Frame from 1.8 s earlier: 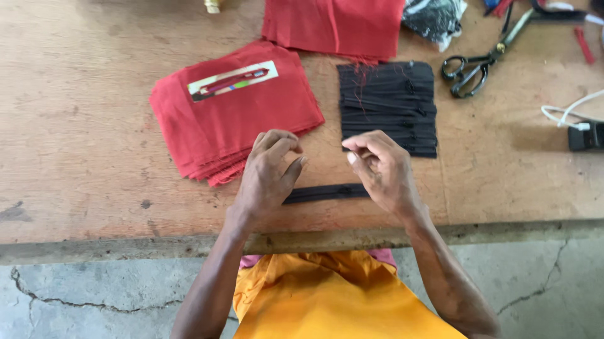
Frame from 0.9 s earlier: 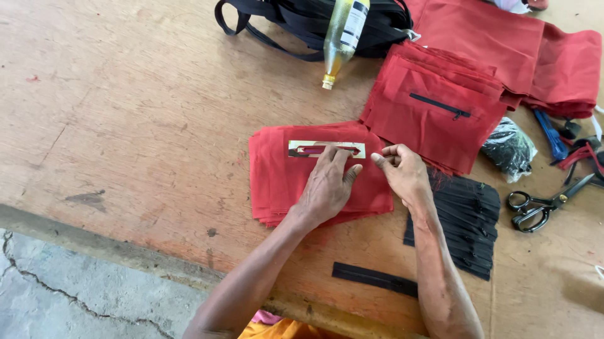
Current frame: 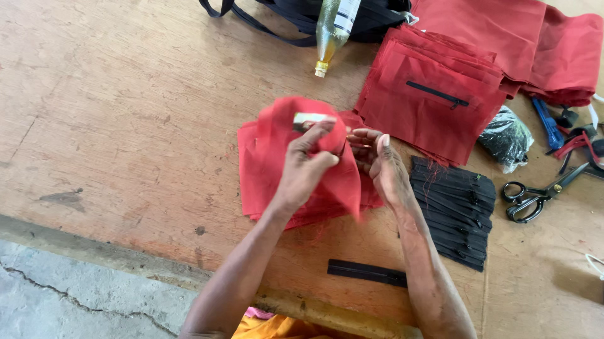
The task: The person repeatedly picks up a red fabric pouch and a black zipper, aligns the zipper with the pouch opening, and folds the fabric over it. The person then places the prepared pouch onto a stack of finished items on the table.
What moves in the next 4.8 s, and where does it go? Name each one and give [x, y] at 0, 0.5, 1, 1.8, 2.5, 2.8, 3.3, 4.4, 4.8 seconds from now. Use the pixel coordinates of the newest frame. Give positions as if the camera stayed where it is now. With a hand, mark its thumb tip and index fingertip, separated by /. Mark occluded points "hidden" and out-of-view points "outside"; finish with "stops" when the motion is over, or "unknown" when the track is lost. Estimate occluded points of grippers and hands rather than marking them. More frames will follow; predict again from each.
red fabric pouch panel with slit: [310, 155] [322, 199] [355, 189] [427, 212] [446, 338] [379, 315] [372, 309] [369, 312] [369, 312]
left hand: [331, 159]/[337, 131] [250, 163]/[261, 156] [293, 162]/[309, 140] [348, 177]/[336, 157] [372, 315]/[375, 305] [336, 285]/[327, 250] [312, 285]/[316, 282] [315, 287]/[315, 281] [326, 288]/[322, 277]
right hand: [389, 138]/[356, 135] [380, 177]/[357, 160] [438, 162]/[397, 137] [479, 205]/[489, 188] [516, 320]/[525, 310] [423, 298]/[426, 289] [414, 296]/[421, 290] [410, 301]/[417, 293] [410, 298]/[416, 293]

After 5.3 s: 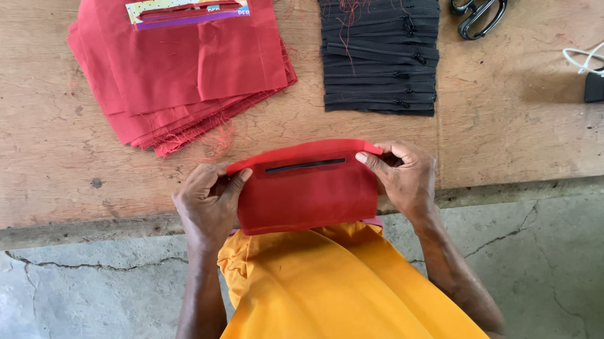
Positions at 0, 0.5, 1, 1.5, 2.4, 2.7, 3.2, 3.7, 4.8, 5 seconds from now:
left hand: [247, 171]/[230, 172] [247, 172]/[228, 173] [242, 168]/[229, 165] [244, 174]/[225, 166] [255, 191]/[224, 148] [255, 193]/[216, 145] [256, 193]/[216, 145] [256, 193]/[215, 144] [270, 200]/[238, 145] [272, 187]/[239, 145]
right hand: [360, 158]/[372, 148] [357, 155]/[368, 149] [354, 158]/[376, 149] [343, 165]/[342, 158] [342, 169]/[339, 161] [338, 172]/[335, 166] [330, 174]/[326, 166] [327, 178]/[324, 166] [329, 177]/[322, 157] [327, 178]/[321, 157]

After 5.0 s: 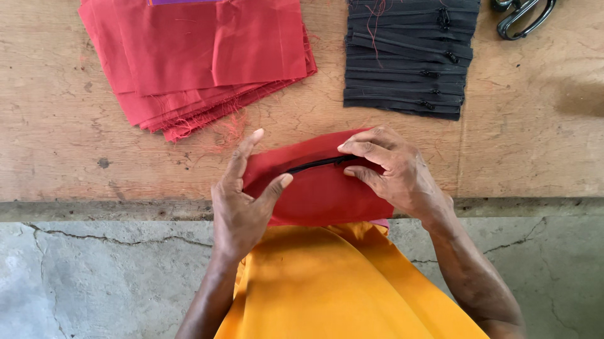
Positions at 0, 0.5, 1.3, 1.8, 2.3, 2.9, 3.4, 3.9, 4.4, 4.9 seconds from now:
red fabric pouch panel with slit: [319, 181] [320, 180] [319, 179] [313, 180] [317, 183] [314, 183] [316, 177] [320, 174] [329, 174] [348, 181]
black zipper: [319, 164] [319, 165] [314, 165] [310, 166] [310, 168] [306, 168] [309, 162] [323, 156] [327, 156] [352, 161]
left hand: [288, 177]/[257, 131] [283, 177]/[252, 130] [283, 176]/[253, 132] [269, 179]/[229, 137] [271, 179]/[231, 139] [270, 177]/[243, 144] [269, 181]/[271, 167] [311, 166]/[311, 157] [291, 157]/[275, 129] [324, 159]/[318, 136]
right hand: [346, 171]/[341, 149] [346, 172]/[340, 148] [330, 166]/[329, 158] [325, 165]/[323, 156] [330, 167]/[328, 161] [324, 166]/[323, 159] [340, 168]/[334, 152] [345, 161]/[341, 149] [380, 152]/[383, 129] [373, 157]/[373, 136]

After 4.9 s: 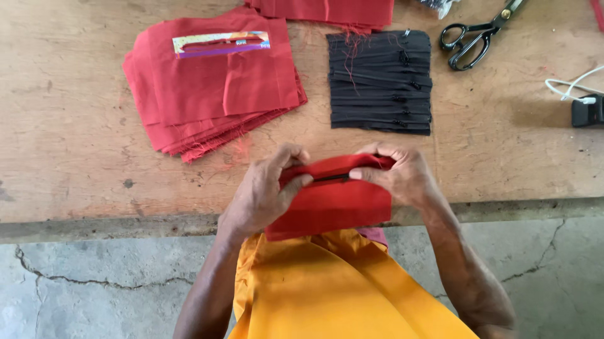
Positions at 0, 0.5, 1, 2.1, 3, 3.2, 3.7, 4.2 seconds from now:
red fabric pouch panel with slit: [330, 196] [333, 206] [369, 227] [352, 86] outside stops
black zipper: [330, 177] [345, 198] [365, 224] [355, 52] outside stops
black zipper: hidden hidden hidden hidden hidden hidden [414, 61] [468, 30]
left hand: [308, 177]/[302, 158] [335, 199]/[344, 188] [335, 231]/[335, 225] [287, 48]/[276, 5] outside [389, 36]/[391, 17] [399, 78]/[414, 38] [398, 81]/[399, 63]
right hand: [354, 179]/[353, 162] [354, 199]/[349, 185] [429, 213]/[426, 200] [412, 62]/[417, 48] outside [435, 20]/[436, 13] [410, 79]/[425, 56] [494, 50]/[495, 45]

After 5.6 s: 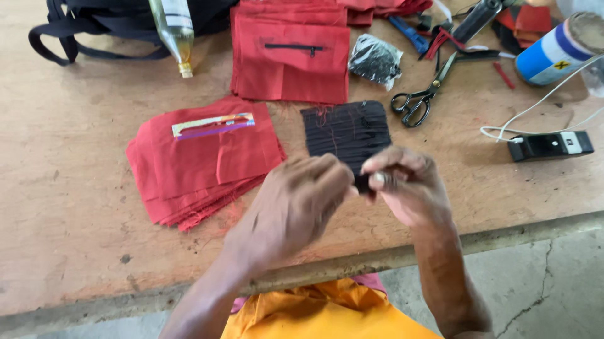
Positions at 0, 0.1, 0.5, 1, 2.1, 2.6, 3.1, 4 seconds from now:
black zipper: [359, 182] [300, 211] [292, 222] [288, 223] [297, 236] stops
red fabric pouch panel with slit: [215, 148] [215, 148] [215, 148] [215, 148] [215, 148] [215, 148] [217, 177] [217, 174]
left hand: [341, 198]/[334, 195] [330, 223]/[323, 218] [308, 224]/[307, 218] [304, 223]/[302, 215] [253, 178]/[250, 170] [227, 136]/[215, 125] [230, 150]/[222, 120] [228, 144]/[227, 140]
right hand: [379, 183]/[375, 171] [364, 204]/[363, 192] [324, 215]/[328, 208] [324, 213]/[330, 203] [316, 193]/[316, 182] [273, 134]/[286, 126] [244, 141]/[243, 134] [254, 129]/[245, 127]

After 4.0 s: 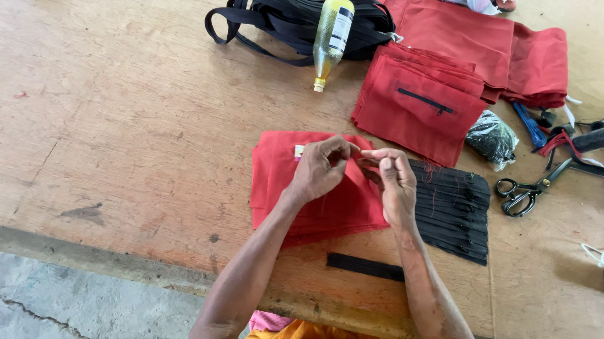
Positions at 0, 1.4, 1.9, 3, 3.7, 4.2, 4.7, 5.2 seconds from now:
black zipper: [368, 267] [368, 267] [368, 267] [368, 267] [366, 254] [371, 263] [376, 263] [387, 260]
red fabric pouch panel with slit: [326, 184] [322, 190] [363, 168] [459, 288] [384, 297] [394, 301] [396, 302] [442, 321]
left hand: [340, 160]/[343, 156] [272, 140]/[281, 154] [310, 126]/[319, 120] [375, 244]/[385, 238] [358, 276]/[364, 259] [336, 251]/[336, 235] [335, 245]/[333, 228] [376, 306]/[383, 269]
right hand: [384, 158]/[375, 153] [411, 166]/[369, 154] [394, 166]/[398, 155] [542, 288]/[543, 282] [394, 294]/[396, 285] [407, 299]/[409, 295] [410, 299]/[412, 294] [484, 307]/[484, 304]

